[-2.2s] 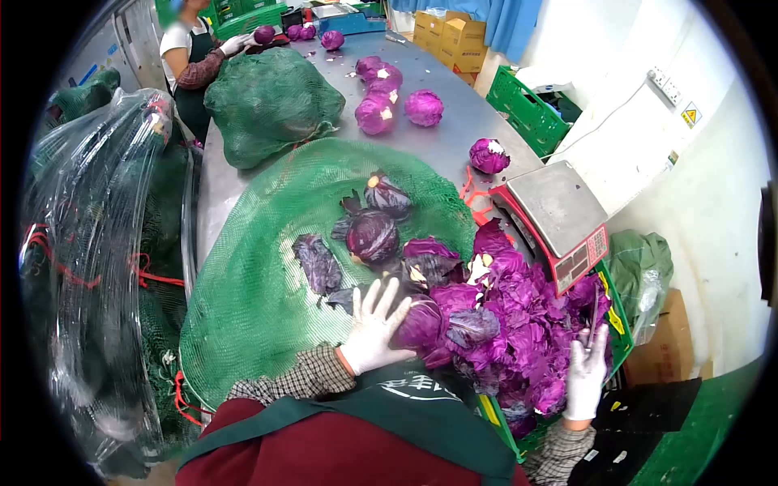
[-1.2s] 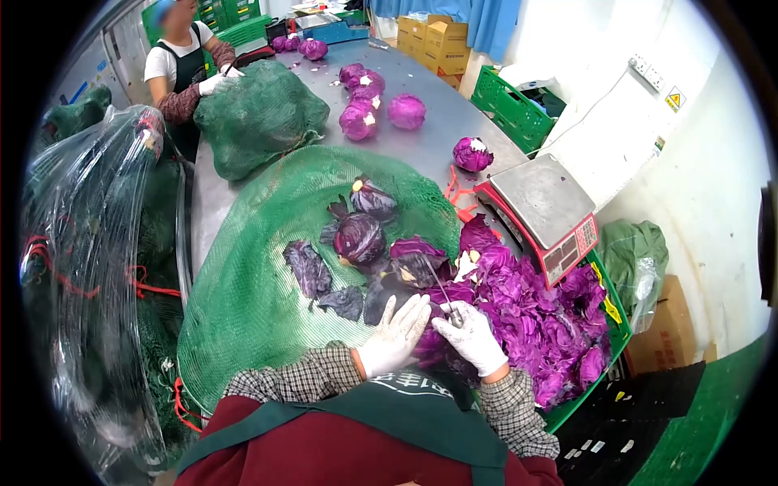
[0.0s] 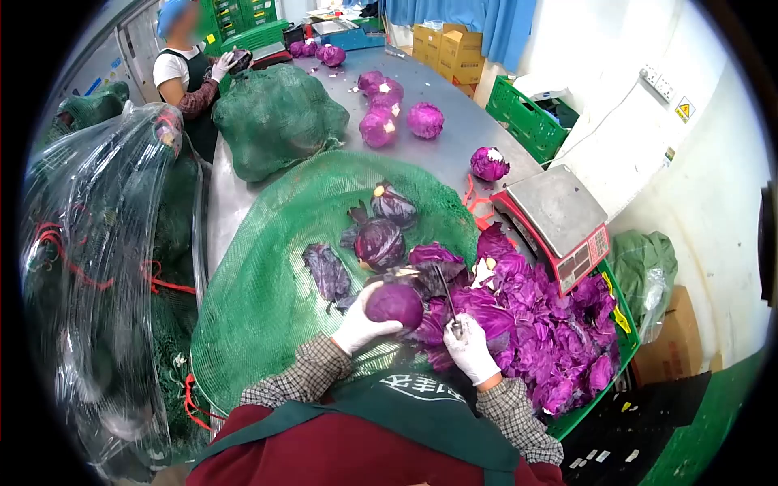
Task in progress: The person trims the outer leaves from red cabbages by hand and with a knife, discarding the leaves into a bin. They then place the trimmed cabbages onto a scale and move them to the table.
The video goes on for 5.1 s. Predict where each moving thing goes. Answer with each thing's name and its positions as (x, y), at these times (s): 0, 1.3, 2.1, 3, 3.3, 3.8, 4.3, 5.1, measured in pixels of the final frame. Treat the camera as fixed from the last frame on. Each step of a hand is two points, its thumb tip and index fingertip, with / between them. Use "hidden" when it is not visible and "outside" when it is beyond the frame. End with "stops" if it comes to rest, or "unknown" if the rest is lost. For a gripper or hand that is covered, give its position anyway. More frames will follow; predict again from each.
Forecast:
curved trimming knife: (449, 301) (428, 304) (463, 289) (470, 273) (454, 285) (426, 303) (414, 304) (425, 284)
red cabbage: (394, 309) (396, 323) (384, 318) (352, 306) (363, 298) (395, 318) (403, 321) (391, 334)
left hand: (400, 327)/(388, 285) (400, 352)/(394, 299) (392, 343)/(364, 300) (336, 295)/(381, 292) (340, 294)/(391, 291) (399, 344)/(385, 295) (412, 346)/(396, 293) (390, 366)/(377, 310)
right hand: (447, 327)/(452, 325) (424, 325)/(424, 315) (457, 316)/(457, 312) (463, 302)/(465, 294) (444, 320)/(446, 296) (423, 335)/(423, 320) (425, 335)/(430, 306) (431, 326)/(428, 307)

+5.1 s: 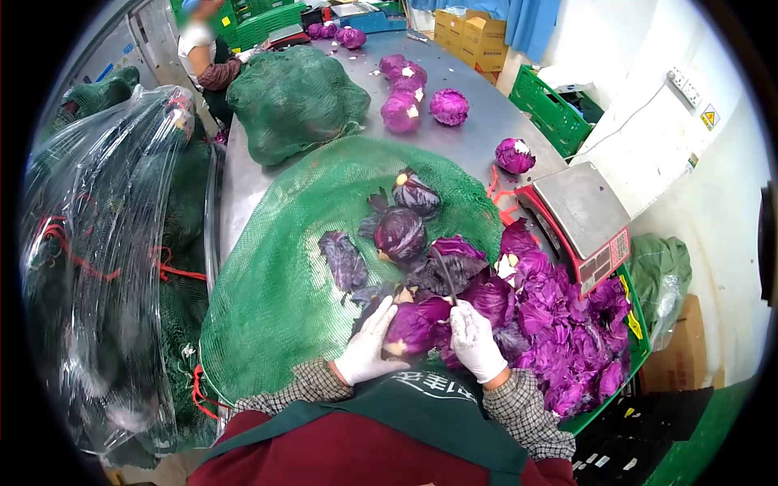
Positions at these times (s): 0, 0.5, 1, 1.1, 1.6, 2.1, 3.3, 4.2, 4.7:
curved trimming knife: (447, 281) (484, 300) (476, 298) (509, 275) (412, 323) (493, 296) (533, 271) (509, 294) (486, 308)
red cabbage: (408, 330) (419, 336) (428, 346) (425, 336) (418, 322) (411, 320) (450, 324) (432, 329) (453, 321)
left hand: (406, 363)/(396, 305) (419, 364)/(418, 303) (420, 375)/(427, 313) (423, 373)/(417, 298) (418, 361)/(412, 284) (396, 331)/(412, 283) (406, 309)/(438, 284) (380, 303)/(431, 296) (388, 316)/(438, 254)
right hand: (451, 325)/(449, 305) (471, 319)/(492, 285) (476, 309)/(477, 302) (499, 306)/(501, 300) (439, 343)/(433, 326) (488, 325)/(496, 308) (510, 308)/(514, 297) (506, 309)/(511, 300) (453, 349)/(482, 301)

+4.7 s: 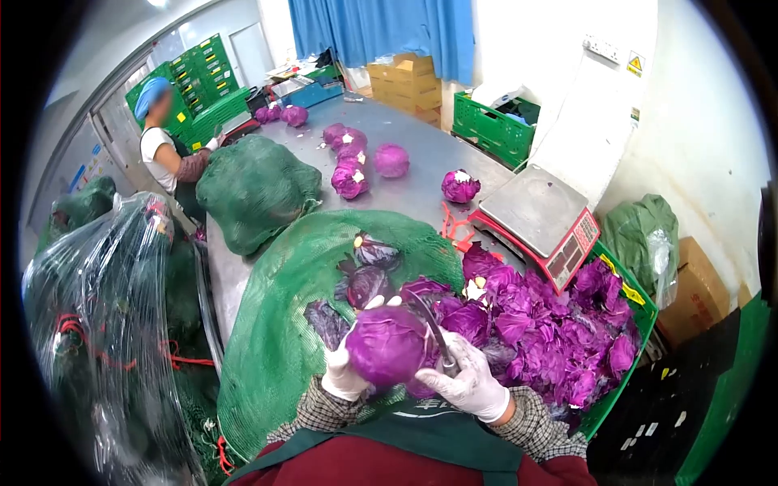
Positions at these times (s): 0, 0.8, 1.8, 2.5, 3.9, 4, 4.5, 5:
curved trimming knife: (435, 330) (470, 292) (435, 353) (500, 294) (507, 301) (506, 303) (505, 301) (506, 313)
red cabbage: (388, 345) (399, 368) (400, 357) (412, 280) (488, 179) stops
left hand: (343, 353)/(384, 297) (362, 368)/(406, 338) (408, 383)/(392, 322) (382, 276)/(411, 261) (397, 192)/(386, 178) (376, 229)/(367, 224) (353, 282)/(345, 277) (393, 285)/(377, 259)
right hand: (419, 372)/(429, 326) (456, 325)/(458, 311) (431, 377)/(431, 335) (486, 319)/(493, 306) (496, 318)/(494, 313) (496, 318)/(494, 313) (495, 314)/(492, 313) (489, 331)/(491, 310)

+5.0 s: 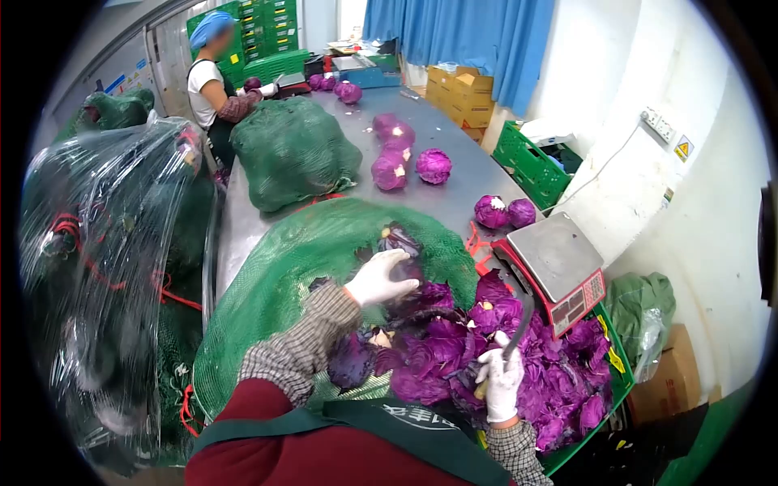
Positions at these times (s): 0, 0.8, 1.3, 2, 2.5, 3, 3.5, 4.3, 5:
curved trimming knife: (512, 343) (457, 359) (457, 353) (427, 365) (434, 351) (434, 344) (426, 329) (422, 315) (413, 328)
red cabbage: (399, 279) (385, 313) (385, 338) (414, 348) (415, 349) (390, 364) (403, 346) (411, 344) (366, 367)
left hand: (413, 286)/(403, 257) (376, 331)/(397, 282) (381, 329)/(385, 307) (421, 376)/(400, 322) (430, 362)/(399, 322) (399, 390)/(373, 335) (393, 372)/(403, 315) (428, 365)/(402, 317) (370, 364)/(354, 339)
right hand: (492, 355)/(498, 336) (446, 383)/(440, 372) (445, 380)/(439, 367) (434, 388)/(436, 382) (438, 363)/(443, 362) (432, 368)/(433, 365) (427, 358)/(429, 338) (434, 339)/(433, 329) (420, 354)/(421, 339)

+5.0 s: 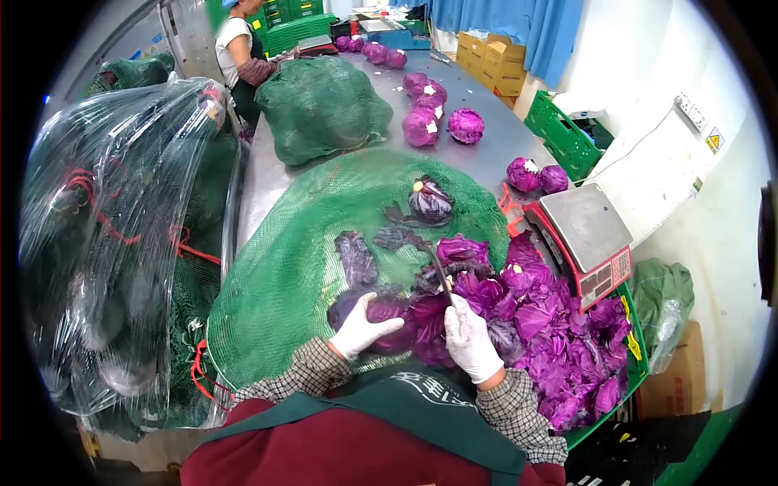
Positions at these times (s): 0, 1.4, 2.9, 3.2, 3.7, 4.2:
curved trimming knife: (444, 283) (456, 283) (532, 281) (440, 297) (439, 300) (507, 287)
red cabbage: (389, 324) (422, 327) (412, 304) (421, 310) (424, 313) (407, 314)
left hand: (394, 321)/(379, 294) (406, 322)/(424, 298) (401, 304)/(415, 278) (423, 342)/(416, 277) (430, 345)/(418, 278) (408, 325)/(402, 283)
right hand: (449, 312)/(451, 295) (463, 311)/(467, 301) (504, 305)/(518, 287) (432, 331)/(444, 309) (437, 329)/(447, 311) (494, 314)/(502, 298)

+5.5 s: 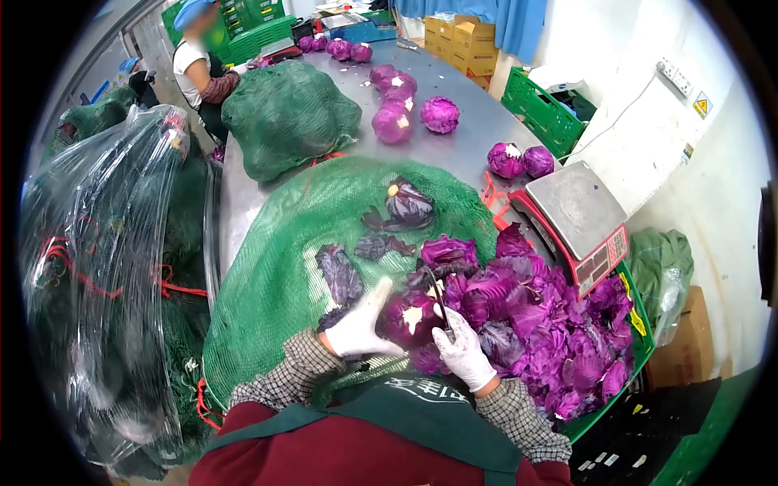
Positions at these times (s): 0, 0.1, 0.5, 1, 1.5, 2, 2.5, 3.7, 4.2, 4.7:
curved trimming knife: (440, 304) (436, 308) (426, 309) (446, 294) (426, 294) (613, 334) (461, 309) (454, 351) (458, 359) (464, 349)
red cabbage: (410, 320) (411, 321) (417, 320) (426, 317) (383, 338) (406, 334) (409, 343) stops
left hand: (400, 353)/(391, 279) (409, 360)/(390, 287) (428, 342)/(400, 287) (438, 339)/(412, 287) (391, 342)/(371, 311) (401, 354)/(395, 289) (405, 348)/(402, 298) (402, 331)/(415, 303) (403, 333)/(416, 308) (402, 321)/(415, 310)
right hand: (433, 334)/(439, 307) (431, 338)/(438, 312) (434, 333)/(443, 308) (450, 311)/(454, 300) (446, 337)/(440, 316) (597, 347)/(608, 334) (461, 348)/(456, 336) (487, 374)/(475, 361) (491, 373)/(476, 355) (482, 354)/(473, 333)

